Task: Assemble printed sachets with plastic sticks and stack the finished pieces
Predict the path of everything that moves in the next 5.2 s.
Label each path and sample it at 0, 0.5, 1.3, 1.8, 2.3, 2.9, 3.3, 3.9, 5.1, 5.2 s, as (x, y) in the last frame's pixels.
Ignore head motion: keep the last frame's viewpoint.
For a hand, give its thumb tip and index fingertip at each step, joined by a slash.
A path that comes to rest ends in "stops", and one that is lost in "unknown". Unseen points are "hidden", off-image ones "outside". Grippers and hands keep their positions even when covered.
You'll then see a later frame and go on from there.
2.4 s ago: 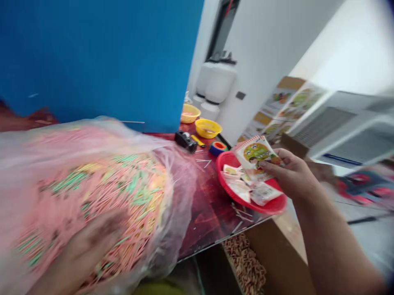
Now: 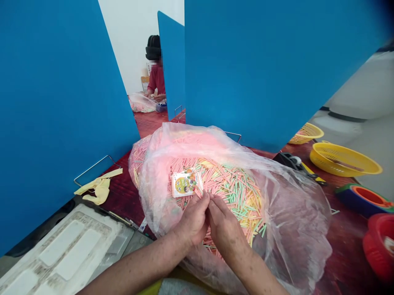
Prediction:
printed cartoon sachet: hidden hidden (190, 182) (232, 244) (235, 243) (224, 245) (226, 220) (224, 237) (231, 248) (229, 246)
bunch of pink plastic sticks: (199, 193) (228, 226) (231, 205) (251, 235) (265, 238) (230, 234) (235, 234) (244, 235) (235, 238) (231, 235)
left hand: (208, 190)/(212, 196) (220, 231)/(222, 222) (188, 172)/(186, 175) (225, 225)/(222, 233) (234, 235)/(227, 240) (218, 234)/(217, 236) (227, 209)/(225, 216) (223, 223)/(227, 226) (231, 245)/(232, 244) (227, 241)/(231, 241)
right hand: (213, 208)/(203, 200) (240, 234)/(231, 232) (240, 209)/(236, 208) (262, 246)/(255, 240) (275, 249)/(271, 244) (233, 248)/(223, 241) unknown

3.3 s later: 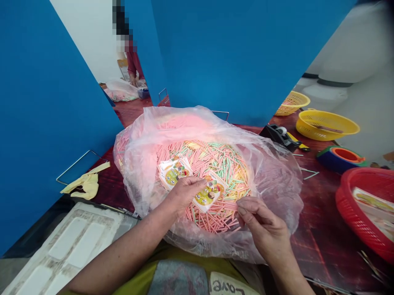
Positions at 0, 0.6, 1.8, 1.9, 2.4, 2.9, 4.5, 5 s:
printed cartoon sachet: (208, 193) (209, 210) (209, 216) (207, 214) (196, 195) (205, 194) (285, 199) (281, 195)
single plastic stick: hidden hidden hidden hidden (225, 180) (235, 174) hidden hidden
left hand: (210, 183)/(209, 190) (208, 197)/(212, 199) (213, 214)/(216, 214) (210, 211)/(215, 211) (198, 196)/(205, 190) (208, 194)/(212, 198) (229, 244)/(225, 244) (235, 230)/(230, 232)

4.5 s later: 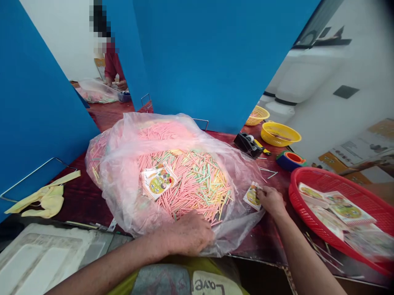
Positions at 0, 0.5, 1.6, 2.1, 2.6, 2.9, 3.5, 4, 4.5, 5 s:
printed cartoon sachet: hidden hidden hidden hidden hidden (162, 179) (172, 184) (184, 206) (183, 212) (185, 218)
bunch of yellow plastic sticks: hidden hidden (193, 177) (189, 184) (214, 214) (231, 207) (233, 206) (210, 191) (200, 196) (205, 194)
left hand: (209, 244)/(205, 244) (214, 229)/(209, 231) (196, 169)/(199, 176) (200, 187)/(198, 194) (210, 222)/(212, 198) (166, 178)/(161, 172) (178, 178)/(172, 180) (191, 196)/(181, 206) (191, 201)/(192, 205) (194, 206)/(182, 216)
right hand: (259, 187)/(258, 192) (230, 189)/(219, 182) (199, 196)/(203, 199) (204, 188)/(201, 183) (219, 213)/(217, 219) (231, 208)/(234, 213) (234, 207)/(233, 209) (218, 197)/(211, 196) (216, 204)/(205, 202) (214, 198)/(206, 200)

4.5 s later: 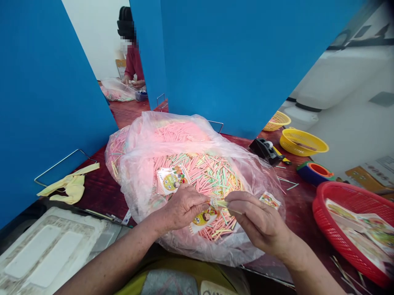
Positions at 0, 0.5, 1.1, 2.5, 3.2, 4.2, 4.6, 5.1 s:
printed cartoon sachet: (203, 216) (208, 223) (207, 221) (268, 205) stops
bunch of yellow plastic sticks: (220, 202) (228, 201) (231, 198) hidden hidden hidden hidden hidden
bunch of yellow plastic sticks: hidden hidden hidden hidden hidden (207, 184) (212, 196) (203, 195)
left hand: (209, 206)/(208, 210) (213, 211)/(199, 220) (210, 212)/(200, 219) (216, 229)/(211, 231) (216, 228)/(213, 230) (219, 181)/(217, 185) (225, 192)/(225, 201) (210, 179)/(211, 185)
right hand: (238, 213)/(227, 209) (238, 206)/(230, 208) (240, 205)/(233, 206) (277, 201)/(275, 206) (242, 195)/(235, 193) (225, 187)/(222, 185) (219, 185)/(219, 193) (230, 193)/(233, 194)

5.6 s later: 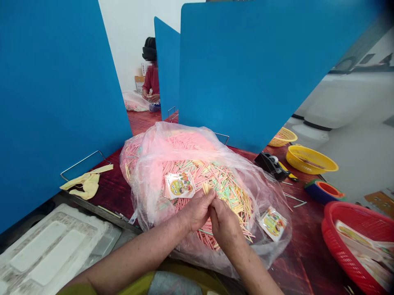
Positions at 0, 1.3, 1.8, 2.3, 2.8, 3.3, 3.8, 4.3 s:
printed cartoon sachet: hidden (185, 181) (183, 181) (215, 231) (217, 231) (219, 233) (219, 223) (220, 223)
bunch of yellow plastic sticks: (206, 189) (245, 232) (240, 220) (239, 214) (241, 213) (227, 224) hidden hidden
left hand: (217, 191)/(217, 199) (195, 194)/(193, 189) (184, 169)/(187, 166) (222, 217)/(219, 225) (223, 220)/(214, 229) (222, 228)/(230, 232) (214, 220)/(223, 214) (215, 218)/(225, 212)
right hand: (217, 205)/(210, 206) (250, 237)/(245, 239) (247, 220)/(243, 220) (253, 226)/(247, 218) (253, 227)/(245, 218) (237, 240)/(227, 220) (241, 211)/(239, 217) (247, 212)/(242, 199)

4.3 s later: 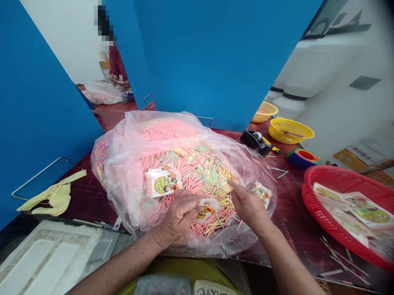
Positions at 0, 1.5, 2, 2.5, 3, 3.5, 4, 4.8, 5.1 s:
printed cartoon sachet: (207, 211) (262, 194) stops
printed cartoon sachet: hidden hidden hidden hidden hidden hidden (168, 177) (200, 205) (201, 216)
bunch of yellow plastic sticks: hidden hidden (209, 180) (194, 175) (193, 178) (218, 192) (238, 203) (240, 202) (231, 195)
left hand: (201, 207)/(210, 199) (212, 231)/(208, 235) (219, 179)/(222, 187) (193, 163)/(196, 168) (190, 164)/(196, 171) (221, 222)/(212, 223) (174, 179)/(168, 173) (204, 195)/(202, 201) (211, 204)/(204, 208)
right hand: (235, 192)/(229, 180) (232, 187)/(227, 188) (208, 193)/(212, 196) (206, 187)/(202, 184) (216, 196)/(214, 195) (207, 207)/(200, 212) (240, 204)/(237, 208) (244, 202)/(239, 199) (236, 196)/(233, 194)

